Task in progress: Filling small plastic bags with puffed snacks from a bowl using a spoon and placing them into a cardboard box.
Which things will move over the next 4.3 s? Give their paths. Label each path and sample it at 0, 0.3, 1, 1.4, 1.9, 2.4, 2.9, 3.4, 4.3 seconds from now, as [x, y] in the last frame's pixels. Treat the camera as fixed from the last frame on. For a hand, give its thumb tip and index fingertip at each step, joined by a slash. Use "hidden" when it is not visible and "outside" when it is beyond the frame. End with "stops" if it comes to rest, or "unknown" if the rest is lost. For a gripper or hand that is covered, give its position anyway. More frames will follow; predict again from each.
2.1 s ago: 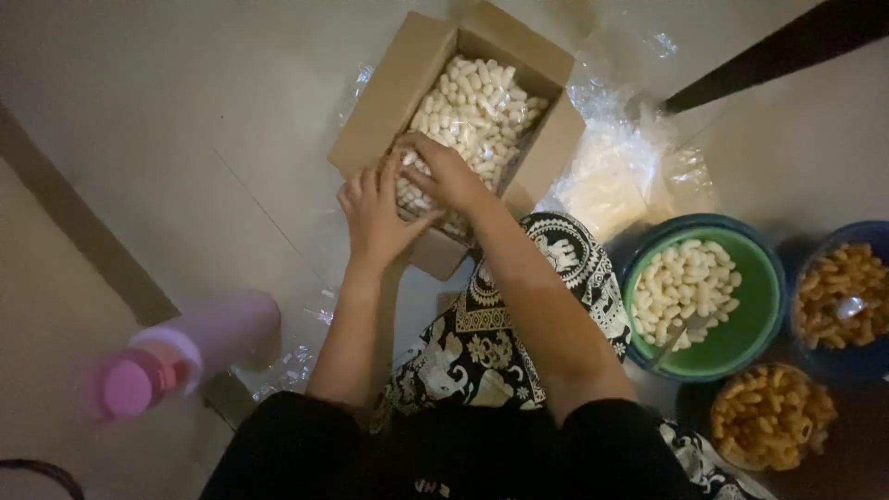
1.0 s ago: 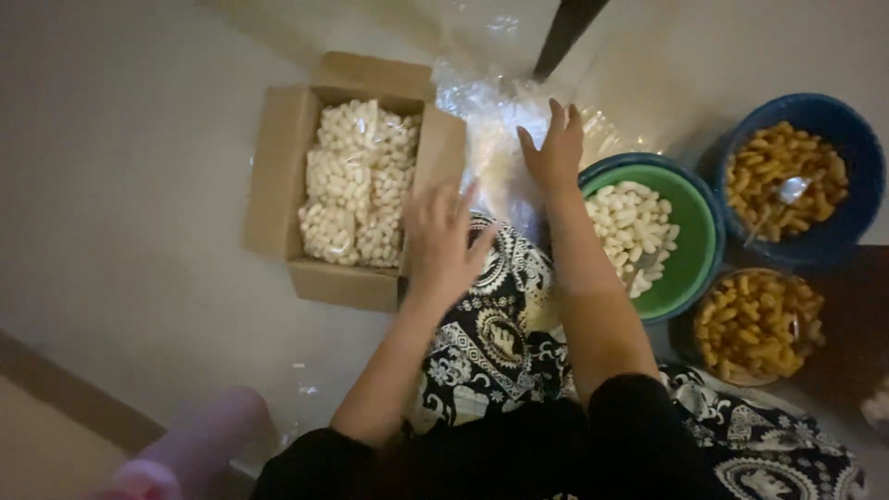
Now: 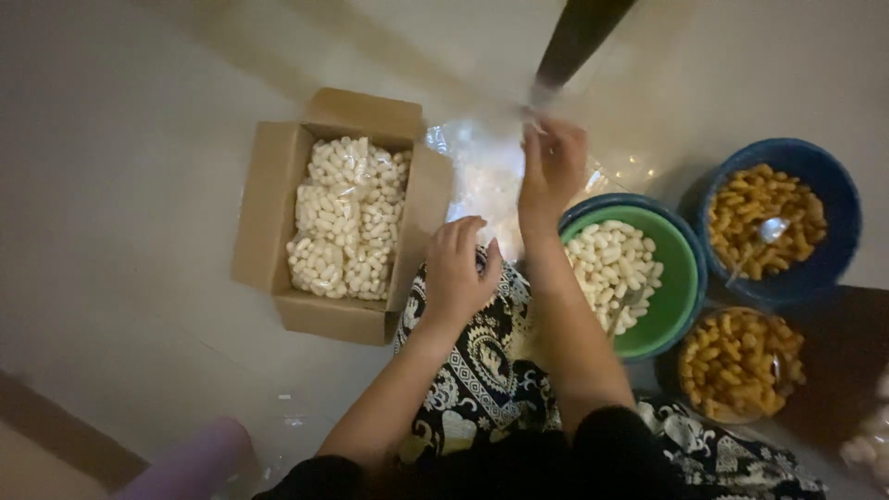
small clear plastic bag: [507, 146] [641, 253] [608, 367] [658, 329] [646, 406] [636, 423] [665, 359] [637, 335] [648, 322]
left hand: [495, 242]/[490, 224] [514, 265]/[518, 243] [651, 388]/[618, 394] [601, 342]/[603, 326] [641, 426]/[668, 438] [607, 457]/[609, 457] [625, 361]/[650, 343] [595, 343]/[630, 336] [609, 409]/[674, 310]
right hand: [532, 128]/[543, 125] [620, 256]/[665, 246] [625, 393]/[635, 384] [681, 395]/[682, 389] [672, 397]/[682, 376] [665, 389]/[663, 417] [643, 384]/[670, 363] [673, 361]/[671, 342] [685, 329]/[676, 302]

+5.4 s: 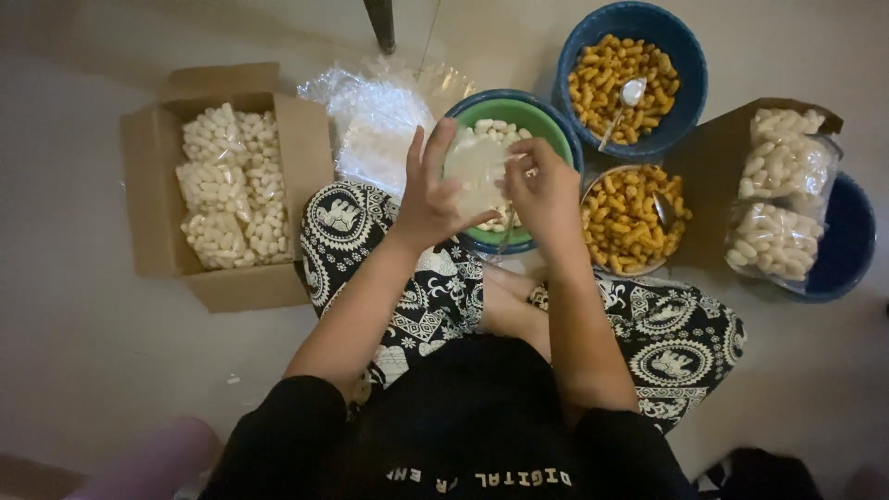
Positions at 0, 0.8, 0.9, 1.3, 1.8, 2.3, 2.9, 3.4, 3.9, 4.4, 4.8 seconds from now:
small clear plastic bag: [476, 174] [455, 158] [460, 157] [455, 155] [463, 157] [469, 161] [457, 151] [460, 150] [478, 161] [463, 145] [462, 146]
metal spoon: [508, 226] [547, 196] [554, 181] [523, 173] [557, 181] [523, 163] [519, 181] [542, 178] [543, 162] [560, 162] [509, 171]
left hand: [506, 203]/[477, 174] [468, 175]/[442, 131] [470, 175]/[445, 125] [448, 177]/[440, 116] [454, 182]/[460, 113] [471, 183]/[463, 113] [458, 178]/[439, 106] [458, 176]/[440, 107] [492, 186]/[473, 117] [469, 170]/[438, 103] [469, 169]/[441, 104]
right hand: [510, 167]/[511, 154] [553, 207]/[564, 201] [576, 186]/[574, 184] [547, 174]/[529, 174] [611, 189]/[587, 181] [554, 172]/[541, 165] [549, 179]/[527, 180] [592, 179]/[568, 176] [601, 160]/[569, 156] [599, 172]/[584, 169] [543, 165]/[523, 174]

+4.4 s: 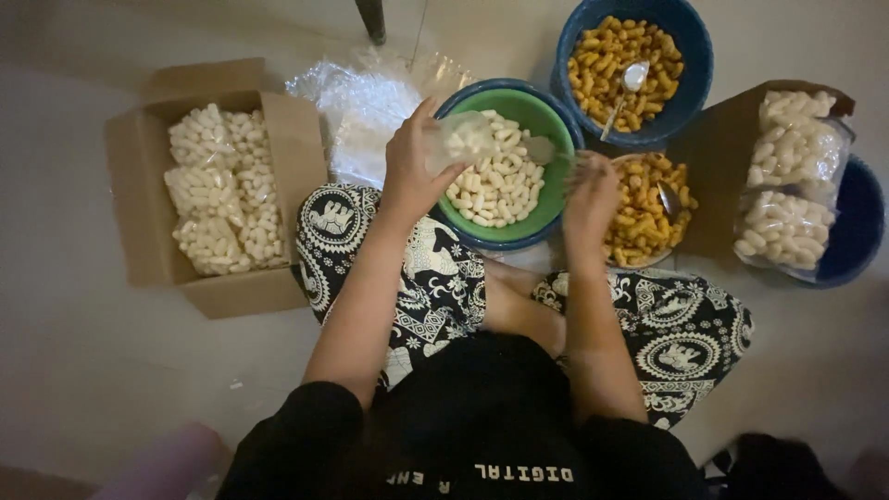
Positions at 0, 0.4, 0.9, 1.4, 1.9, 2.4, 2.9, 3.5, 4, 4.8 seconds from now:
small clear plastic bag: [460, 142] [458, 143] [469, 147] [471, 149] [466, 147] [464, 145] [476, 153] [463, 141] [463, 141] [474, 159]
metal spoon: [561, 156] [507, 165] [573, 160] [545, 147] [528, 179] [534, 179] [561, 147] [536, 154] [510, 166] [513, 157]
left hand: [466, 167]/[432, 98] [466, 165]/[435, 99] [472, 171]/[450, 105] [482, 176]/[458, 110] [478, 170]/[451, 107] [478, 168]/[447, 105] [481, 182]/[466, 119] [472, 164]/[442, 106] [471, 163]/[440, 105] [487, 176]/[479, 122]
right hand: [601, 164]/[585, 161] [542, 158]/[522, 167] [640, 162]/[610, 155] [601, 161]/[574, 152] [533, 165]/[522, 182] [586, 170]/[558, 171] [631, 135]/[589, 138] [578, 158]/[560, 150] [558, 160]/[537, 164] [550, 165]/[526, 157]

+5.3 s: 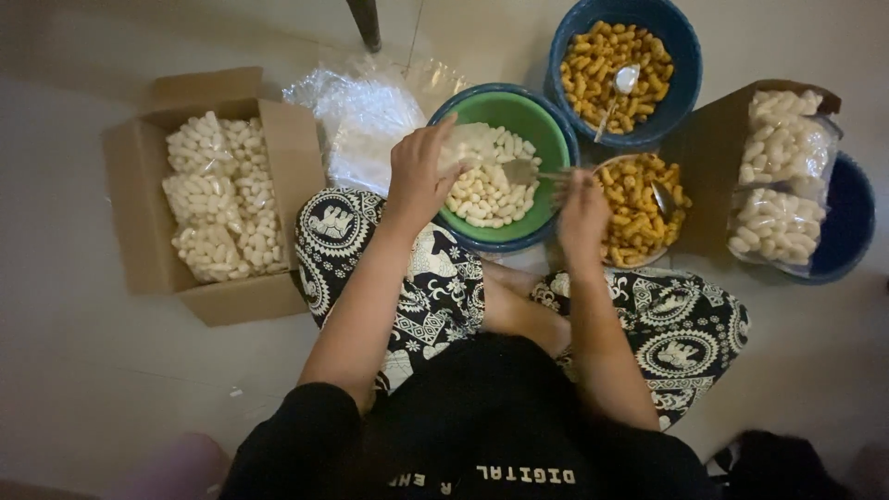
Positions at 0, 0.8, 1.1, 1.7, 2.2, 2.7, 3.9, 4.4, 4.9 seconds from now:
small clear plastic bag: [465, 149] [469, 151] [477, 152] [467, 143] [470, 150] [471, 151] [480, 184] [485, 178] [475, 151]
metal spoon: [546, 175] [562, 175] [561, 152] [558, 167] [511, 181] [570, 174] [507, 172] [538, 168] [540, 177]
left hand: [471, 167]/[456, 119] [470, 168]/[452, 115] [477, 175]/[462, 119] [459, 158]/[453, 110] [474, 174]/[453, 113] [479, 178]/[454, 111] [445, 185]/[476, 140] [444, 187]/[449, 109] [448, 145]/[455, 123]
right hand: [575, 171]/[562, 174] [622, 173]/[593, 171] [633, 147]/[595, 142] [589, 167]/[580, 166] [545, 172]/[524, 177] [633, 170]/[601, 167] [541, 178]/[515, 170] [534, 162]/[532, 177] [540, 184]/[537, 175]

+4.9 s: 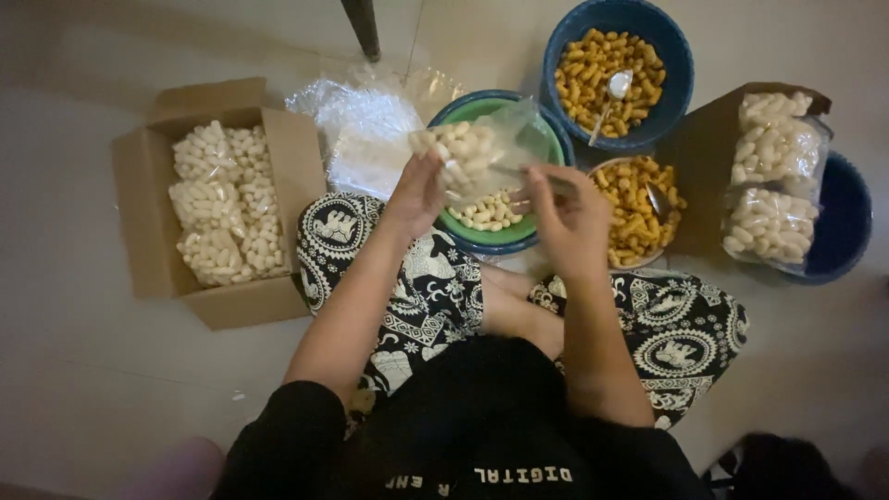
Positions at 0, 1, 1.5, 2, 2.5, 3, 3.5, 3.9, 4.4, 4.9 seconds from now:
small clear plastic bag: [472, 153] [443, 152] [441, 154] [450, 155] [468, 165] [449, 151] [447, 153] [449, 153] [457, 156] [458, 155]
metal spoon: [535, 175] [552, 165] [492, 178] [552, 171] [574, 153] [586, 151] [502, 180] [519, 177] [610, 148] [584, 149]
left hand: [445, 147]/[452, 125] [395, 114]/[405, 153] [400, 95]/[406, 143] [425, 121]/[422, 109] [451, 126]/[450, 132] [426, 111]/[426, 149] [422, 106]/[424, 138] [417, 100]/[427, 130] [429, 111]/[435, 129] [435, 129]/[439, 113]
right hand: [535, 182]/[531, 174] [578, 164]/[568, 165] [515, 174]/[499, 180] [592, 161]/[571, 165] [624, 141]/[594, 148] [635, 161]/[605, 157] [503, 171]/[500, 198] [553, 166]/[536, 174] [663, 131]/[633, 141] [631, 132]/[606, 139]

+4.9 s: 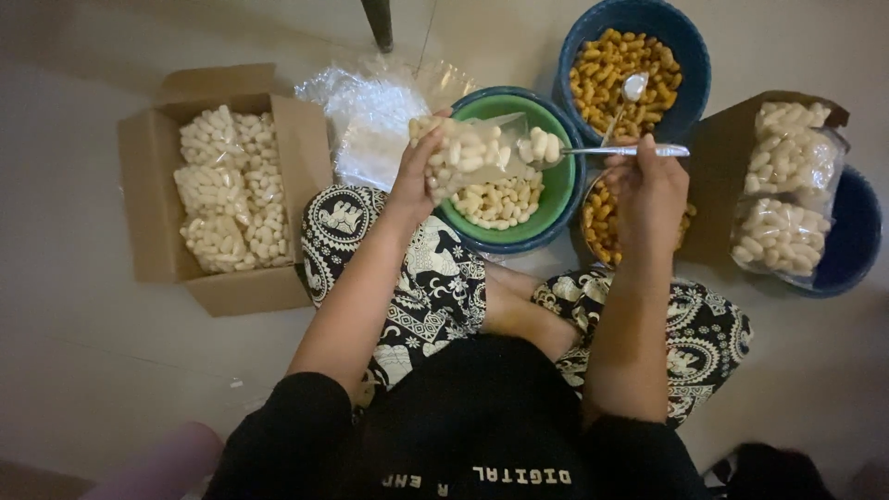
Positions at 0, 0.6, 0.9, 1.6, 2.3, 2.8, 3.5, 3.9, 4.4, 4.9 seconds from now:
small clear plastic bag: [469, 151] [478, 161] [466, 144] [465, 145] [470, 151] [465, 150] [476, 163] [475, 167] [521, 178] [509, 186]
metal spoon: [597, 150] [563, 157] [619, 144] [515, 174] [624, 140] [620, 139] hidden hidden [510, 239] [510, 239]
left hand: [447, 123]/[452, 107] [460, 109]/[467, 127] [442, 95]/[433, 143] [434, 106]/[445, 124] [438, 94]/[448, 131] [429, 111]/[448, 143] [446, 134]/[470, 142] [448, 136]/[477, 118] [495, 174]/[452, 112] [509, 190]/[502, 180]
right hand: [646, 135]/[621, 142] [579, 149]/[556, 147] [685, 160]/[647, 145] [539, 165]/[527, 174] [677, 125]/[645, 132] [671, 167]/[642, 145] [513, 184]/[496, 196] [500, 196]/[488, 198] [575, 163]/[528, 160] [544, 174]/[546, 169]

